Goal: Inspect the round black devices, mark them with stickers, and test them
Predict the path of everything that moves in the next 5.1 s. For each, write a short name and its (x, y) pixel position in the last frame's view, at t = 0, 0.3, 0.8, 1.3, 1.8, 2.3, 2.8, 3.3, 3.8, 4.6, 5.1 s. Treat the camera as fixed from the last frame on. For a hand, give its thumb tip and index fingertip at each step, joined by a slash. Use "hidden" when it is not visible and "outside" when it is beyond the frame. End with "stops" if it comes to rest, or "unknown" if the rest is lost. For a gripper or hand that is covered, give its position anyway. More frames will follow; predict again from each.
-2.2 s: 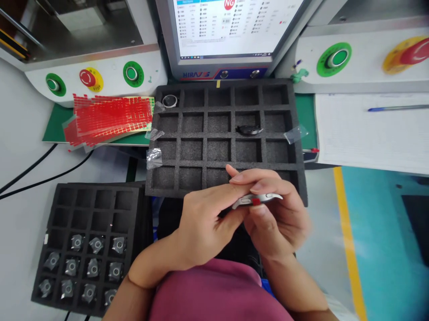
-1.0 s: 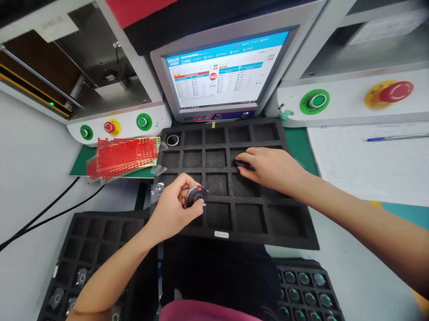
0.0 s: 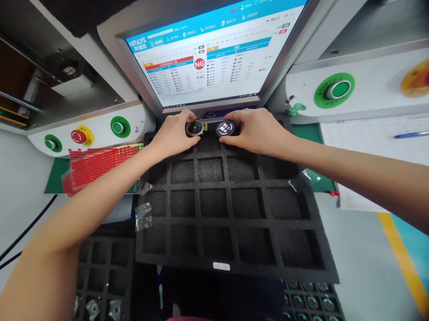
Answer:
round black watch: (226, 128) (222, 130) (218, 133) stops
silver-rimmed round watch: (69, 70) (69, 70) (69, 70) (69, 70) (69, 70) (83, 121) (116, 239) outside outside outside outside
left hand: (194, 139)/(197, 124) (150, 139)/(153, 128) (83, 138)/(92, 136) (77, 137)/(86, 135) unknown
right hand: (221, 139)/(221, 125) (215, 137)/(226, 123) (233, 135)/(244, 139) (237, 139)/(246, 145) (232, 137)/(239, 145) (232, 136)/(240, 145) (218, 150)/(231, 164) unknown

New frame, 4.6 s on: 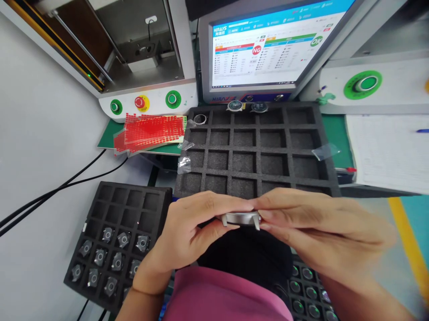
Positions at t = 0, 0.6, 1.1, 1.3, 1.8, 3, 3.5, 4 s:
silver-rimmed round watch: (241, 218) (239, 215) (234, 210) (234, 207) (170, 175) (182, 177) hidden hidden
left hand: (239, 222)/(261, 206) (238, 221)/(254, 209) (238, 214)/(250, 204) (240, 215)/(249, 202) (164, 171)/(168, 169) (180, 168)/(191, 173) unknown
right hand: (253, 218)/(259, 219) (260, 213)/(261, 228) (259, 213)/(260, 223) (254, 203)/(252, 210) (210, 132)/(205, 130) (186, 156)/(186, 144) unknown

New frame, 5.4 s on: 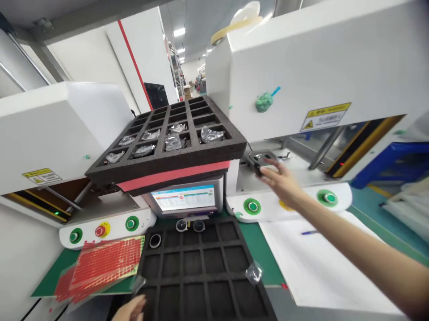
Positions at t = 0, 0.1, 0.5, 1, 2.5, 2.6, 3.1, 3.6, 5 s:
round black watch: (263, 163) (249, 195) (224, 315) outside outside outside outside outside (202, 270)
right hand: (259, 160)/(259, 160) (252, 192)/(250, 187) outside/(234, 283) outside outside outside outside (254, 278)/(273, 262) outside

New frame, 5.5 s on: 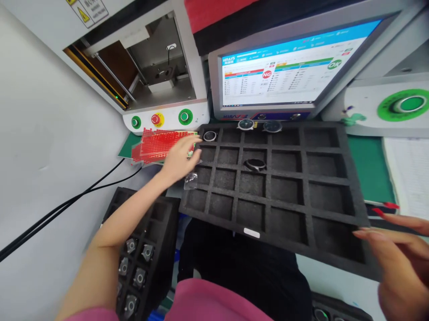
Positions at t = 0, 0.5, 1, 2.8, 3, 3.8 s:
yellow sheet of green dot stickers: (174, 145) (174, 145) (176, 146) (239, 200) (247, 209) (292, 237)
left hand: (198, 153)/(201, 143) (163, 156)/(165, 147) (155, 148)/(157, 151) (184, 182)/(209, 173) (221, 201)/(222, 195) (276, 226)/(269, 248)

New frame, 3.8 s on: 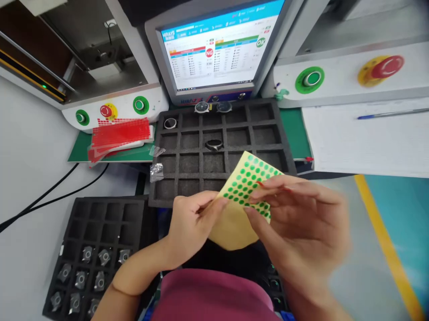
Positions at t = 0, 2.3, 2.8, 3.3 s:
yellow sheet of green dot stickers: (243, 203) (220, 196) (185, 183) (184, 183)
left hand: (227, 198)/(226, 218) (202, 203)/(217, 207) (164, 187)/(175, 188) (165, 185)/(175, 190)
right hand: (247, 207)/(286, 191) (237, 190)/(254, 161) (213, 143)/(216, 125) (210, 146)/(209, 124)

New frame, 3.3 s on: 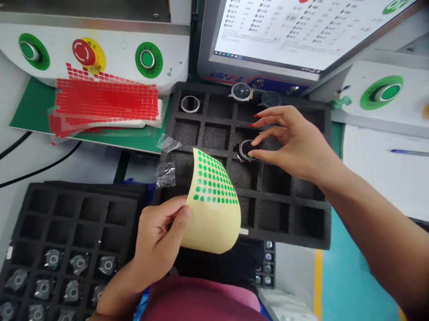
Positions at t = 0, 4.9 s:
yellow sheet of green dot stickers: (212, 203) (65, 107)
left hand: (187, 205)/(201, 214) (70, 112)/(79, 126)
right hand: (248, 152)/(258, 120) (361, 177)/(370, 176)

